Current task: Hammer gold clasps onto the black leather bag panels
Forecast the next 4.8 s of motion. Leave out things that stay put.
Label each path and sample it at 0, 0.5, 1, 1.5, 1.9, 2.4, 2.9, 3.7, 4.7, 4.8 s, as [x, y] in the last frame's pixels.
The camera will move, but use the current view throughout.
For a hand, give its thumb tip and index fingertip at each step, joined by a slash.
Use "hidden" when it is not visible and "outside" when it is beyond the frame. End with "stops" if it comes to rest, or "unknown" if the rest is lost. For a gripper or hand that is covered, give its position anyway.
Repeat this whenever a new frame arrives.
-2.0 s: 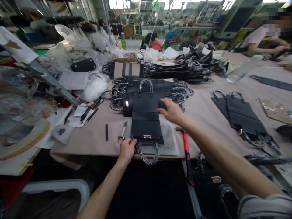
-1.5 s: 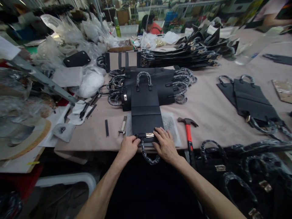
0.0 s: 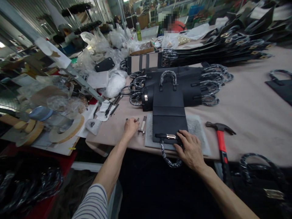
flat dark steel chisel: [127, 120] [127, 120] [128, 122] [128, 124] [129, 125] [132, 124] [133, 123] [138, 121] stops

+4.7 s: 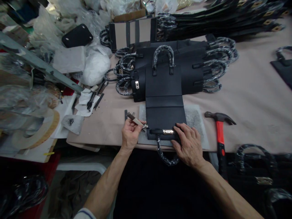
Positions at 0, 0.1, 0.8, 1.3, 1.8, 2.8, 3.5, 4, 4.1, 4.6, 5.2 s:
silver T-shaped pronged punch: [136, 121] [136, 122] [133, 128] [129, 136] [139, 133] [138, 132] [141, 132] [140, 129] [142, 129] [153, 127] [154, 125]
left hand: [143, 124]/[138, 120] [143, 124]/[136, 117] [140, 130]/[136, 128] [137, 138]/[136, 135] [148, 134]/[146, 133] [147, 134]/[145, 131] [148, 132]/[149, 131] [150, 131]/[150, 130] [151, 132]/[151, 131] [154, 133]/[158, 130] [154, 133]/[157, 132]
right hand: [173, 139]/[174, 127] [173, 140]/[173, 127] [173, 139]/[174, 128] [173, 139]/[174, 128] [173, 140]/[174, 128] [174, 140]/[174, 127] [173, 139]/[174, 127] [174, 140]/[174, 127] [174, 140]/[174, 127] [176, 141]/[176, 128] [215, 139]/[217, 139]

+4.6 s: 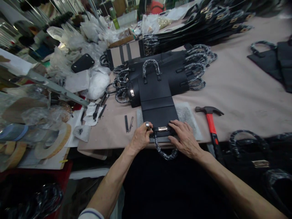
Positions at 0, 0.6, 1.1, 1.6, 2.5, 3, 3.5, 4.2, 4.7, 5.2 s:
red-handled claw hammer: [213, 130] [212, 133] [220, 109] [220, 117] [219, 123] [217, 125] stops
silver T-shaped pronged punch: [149, 127] [149, 125] [149, 124] [149, 123] [147, 126] [140, 123] [130, 124] [164, 125] stops
left hand: [150, 131]/[153, 128] [150, 131]/[152, 129] [150, 131]/[152, 130] [150, 131]/[152, 129] [150, 130]/[151, 125] [147, 128]/[148, 126] [139, 124]/[138, 124] [173, 127]/[173, 123] stops
right hand: [169, 135]/[168, 125] [207, 130]/[210, 130] [202, 122]/[199, 116] unknown

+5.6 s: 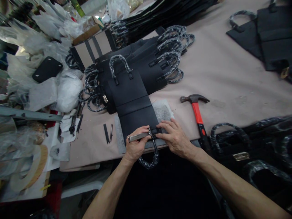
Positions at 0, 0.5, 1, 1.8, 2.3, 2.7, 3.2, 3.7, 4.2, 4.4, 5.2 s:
red-handled claw hammer: [199, 119] [199, 119] [199, 119] [199, 119] [199, 119] [198, 119] [203, 127] [188, 136] [220, 129] [208, 129] [197, 124]
silver T-shaped pronged punch: [139, 136] [139, 136] [142, 135] [145, 131] [146, 129] [151, 129] [150, 129] [151, 130] [152, 130] [153, 131] [143, 128]
left hand: [150, 135]/[150, 132] [149, 135]/[149, 131] [151, 134]/[150, 131] [151, 132]/[153, 130] [151, 131]/[153, 128] [153, 132]/[156, 130] [154, 133]/[157, 131] [154, 133]/[156, 133] [154, 133]/[156, 133] [154, 133]/[156, 133] [148, 128]/[150, 127]
right hand: [164, 137]/[155, 136] [164, 136]/[155, 136] [164, 137]/[155, 136] [164, 137]/[155, 136] [165, 138]/[157, 140] [193, 129]/[194, 122] [192, 127]/[193, 125] [195, 157]/[211, 163] [199, 160]/[209, 164] [202, 150]/[216, 156] [156, 139]/[150, 130]

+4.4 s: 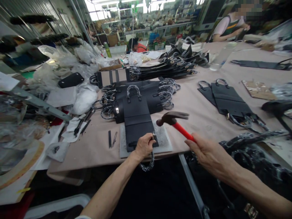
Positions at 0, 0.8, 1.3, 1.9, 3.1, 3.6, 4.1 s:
silver T-shaped pronged punch: [154, 136] [148, 132] [122, 135] [94, 139] stops
left hand: [153, 140]/[155, 139] [150, 134]/[152, 133] unknown
right hand: [184, 140]/[191, 146] [154, 145]/[151, 137] [155, 144]/[152, 138] [154, 145]/[152, 138] [156, 145]/[151, 148] [155, 143]/[149, 138] [151, 144]/[149, 139]

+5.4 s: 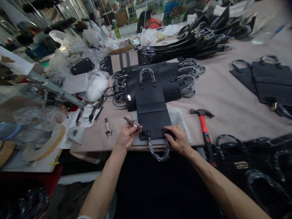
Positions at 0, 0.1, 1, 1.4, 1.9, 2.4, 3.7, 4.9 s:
red-handled claw hammer: [205, 131] [205, 131] [205, 131] [205, 131] [205, 131] [205, 131] [196, 118] [202, 124]
flat dark steel chisel: [132, 123] [136, 122] [146, 129] [147, 128] [148, 128] [151, 129] [155, 126] [153, 127]
left hand: [136, 127]/[135, 122] [142, 126]/[140, 122] [150, 131]/[152, 128] [151, 131]/[153, 129] [152, 131]/[153, 129] [153, 132]/[155, 129] stops
right hand: [166, 134]/[164, 129] [166, 134]/[164, 129] [167, 134]/[165, 128] [166, 134]/[165, 128] [167, 135]/[164, 128] [167, 135]/[164, 128] [192, 130]/[191, 127] [203, 130]/[200, 134]

